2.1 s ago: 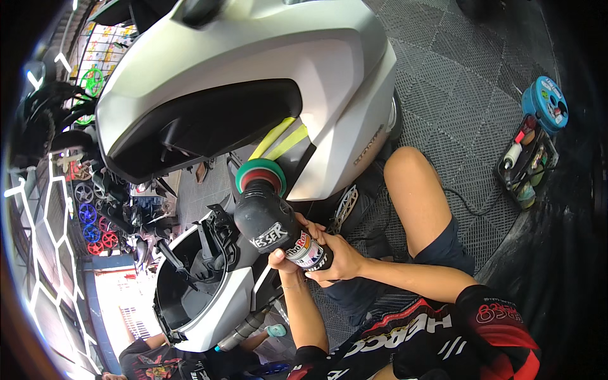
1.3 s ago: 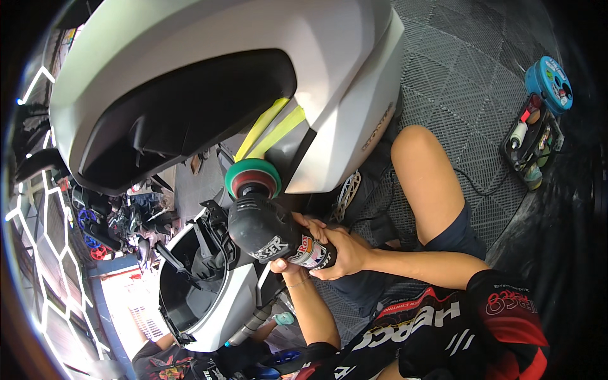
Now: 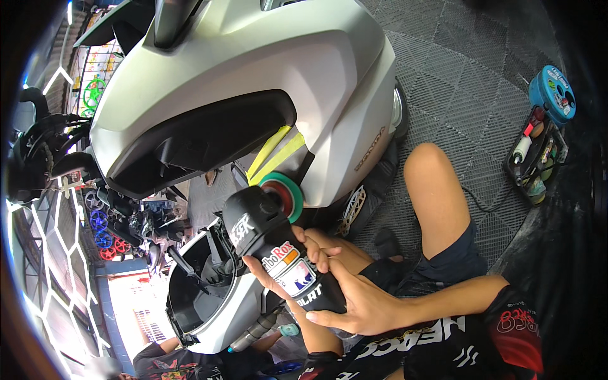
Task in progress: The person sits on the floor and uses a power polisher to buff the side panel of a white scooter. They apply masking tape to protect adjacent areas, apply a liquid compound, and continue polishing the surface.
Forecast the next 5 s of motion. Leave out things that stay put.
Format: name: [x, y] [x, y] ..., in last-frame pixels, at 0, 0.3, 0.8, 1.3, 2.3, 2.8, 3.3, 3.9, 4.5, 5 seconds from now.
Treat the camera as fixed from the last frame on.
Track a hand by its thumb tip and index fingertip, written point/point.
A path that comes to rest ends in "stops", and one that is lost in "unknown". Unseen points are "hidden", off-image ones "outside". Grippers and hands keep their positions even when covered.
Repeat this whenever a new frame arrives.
black power polisher with green pad: [275, 247] [280, 236] [279, 232] [277, 237] [270, 243] [277, 239] [280, 238] [279, 242] [286, 228] [279, 244]
left hand: [235, 262]/[297, 236] [228, 246]/[307, 218] [221, 244]/[304, 217] [225, 252]/[303, 222] [229, 240]/[289, 210] [226, 242]/[301, 213] [232, 250]/[306, 219] [247, 260]/[298, 225] [280, 264]/[317, 220] [251, 259]/[297, 227]
right hand: [309, 318]/[317, 267] [322, 320]/[324, 271] [316, 320]/[326, 270] [311, 324]/[322, 266] [308, 323]/[321, 254] [312, 335]/[324, 260] [318, 326]/[322, 268] [322, 300]/[318, 246] [331, 287]/[323, 243] [334, 300]/[333, 242]

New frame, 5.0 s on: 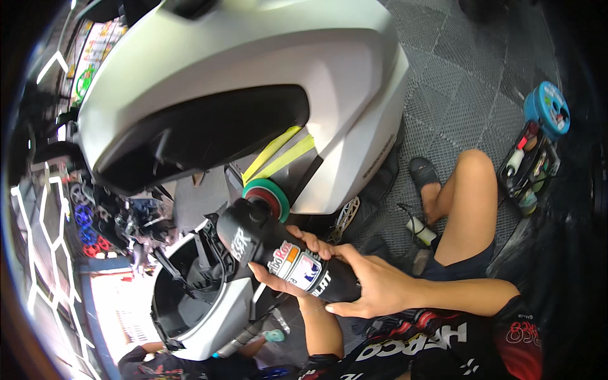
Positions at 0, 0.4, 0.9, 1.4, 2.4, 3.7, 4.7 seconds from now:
black power polisher with green pad: [277, 252] [333, 201] [394, 189] [376, 169] [303, 180] [279, 184] [281, 184]
left hand: [246, 267]/[296, 234] [311, 226]/[367, 184] [379, 344]/[422, 254] [373, 327]/[406, 240] [277, 282]/[287, 216] [262, 285]/[258, 205] [270, 286]/[254, 205]
right hand: [334, 310]/[332, 250] [407, 288]/[389, 199] [412, 341]/[430, 234] [399, 329]/[413, 217] [332, 301]/[308, 195] [284, 290]/[251, 204] [285, 291]/[246, 210]

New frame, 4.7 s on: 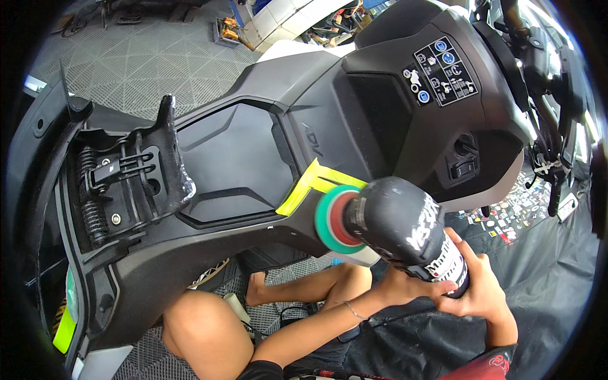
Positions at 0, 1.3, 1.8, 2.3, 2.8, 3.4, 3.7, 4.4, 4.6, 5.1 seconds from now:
black power polisher with green pad: [404, 230] [391, 233] [397, 262] [360, 287] [383, 282] [335, 299] [350, 294] [389, 286] [390, 283] [273, 378]
right hand: [440, 296]/[447, 240] [433, 296]/[438, 240] [398, 331]/[403, 290] [380, 334]/[334, 297] [395, 333]/[363, 302] [346, 357]/[318, 319] [363, 347]/[332, 317] [394, 334]/[366, 310] [398, 334]/[368, 312] [250, 302]/[244, 300]

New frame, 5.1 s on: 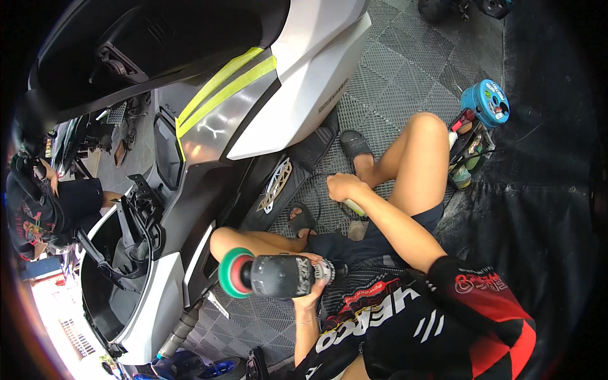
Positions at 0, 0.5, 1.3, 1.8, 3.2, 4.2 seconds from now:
black power polisher with green pad: [280, 275] [307, 248] [332, 203] [342, 202] hidden [194, 251]
left hand: [325, 282]/[308, 259] [342, 256]/[326, 243] [339, 203]/[333, 200] [347, 208]/[338, 204] [338, 223]/[328, 216] [132, 313]/[144, 311]
right hand: [335, 197]/[335, 196] [343, 194]/[345, 191] [398, 184]/[398, 172] [344, 204]/[344, 191] [386, 217]/[375, 217] [321, 103]/[325, 96]

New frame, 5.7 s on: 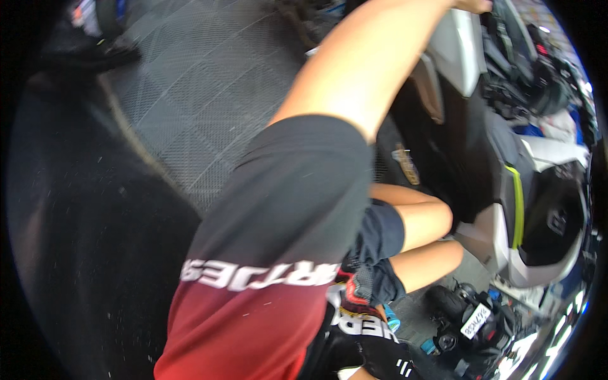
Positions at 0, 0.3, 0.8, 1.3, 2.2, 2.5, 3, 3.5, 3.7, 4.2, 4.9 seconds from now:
black U-shaped plastic trim panel: [470, 26] [470, 26] [470, 26] [470, 26] [470, 26] [470, 26] [470, 26] [491, 8] hidden [487, 24] [506, 57]
left hand: [489, 5]/outside outside outside outside outside outside [474, 5]/outside outside unknown
right hand: [382, 273]/[379, 270] [361, 248]/[357, 246] [333, 234]/[330, 225] [314, 262]/[308, 260] [315, 239]/[315, 240] [302, 239]/[300, 238] [359, 262]/[355, 260] [352, 234]/[350, 233] [351, 216]/[350, 216] [438, 167]/[433, 163] [394, 302]/[385, 289]

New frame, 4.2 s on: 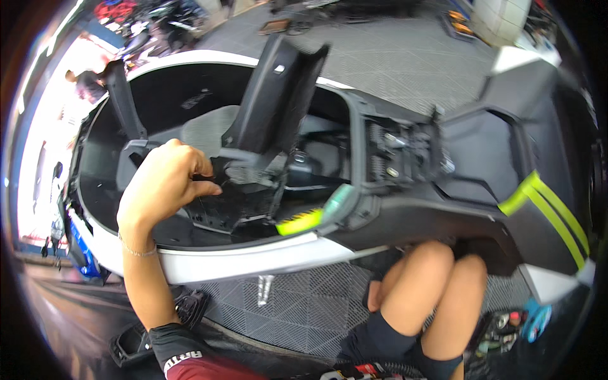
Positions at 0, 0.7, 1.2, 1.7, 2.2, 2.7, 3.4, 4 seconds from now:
black U-shaped plastic trim panel: [223, 176] [268, 210] stops
left hand: [209, 194]/[196, 176] [189, 131]/[188, 111] [235, 142]/[193, 145] [220, 146]/[199, 143] [238, 164]/[208, 171] [248, 180]/[219, 198] [256, 192]/[239, 214] [257, 195]/[244, 226]
right hand: [417, 286]/[419, 269] [496, 342]/[485, 334] [511, 329]/[518, 324] [504, 341]/[503, 342] [504, 323]/[505, 327] [505, 323]/[507, 327] [508, 323]/[525, 304] [489, 264]/[521, 219]

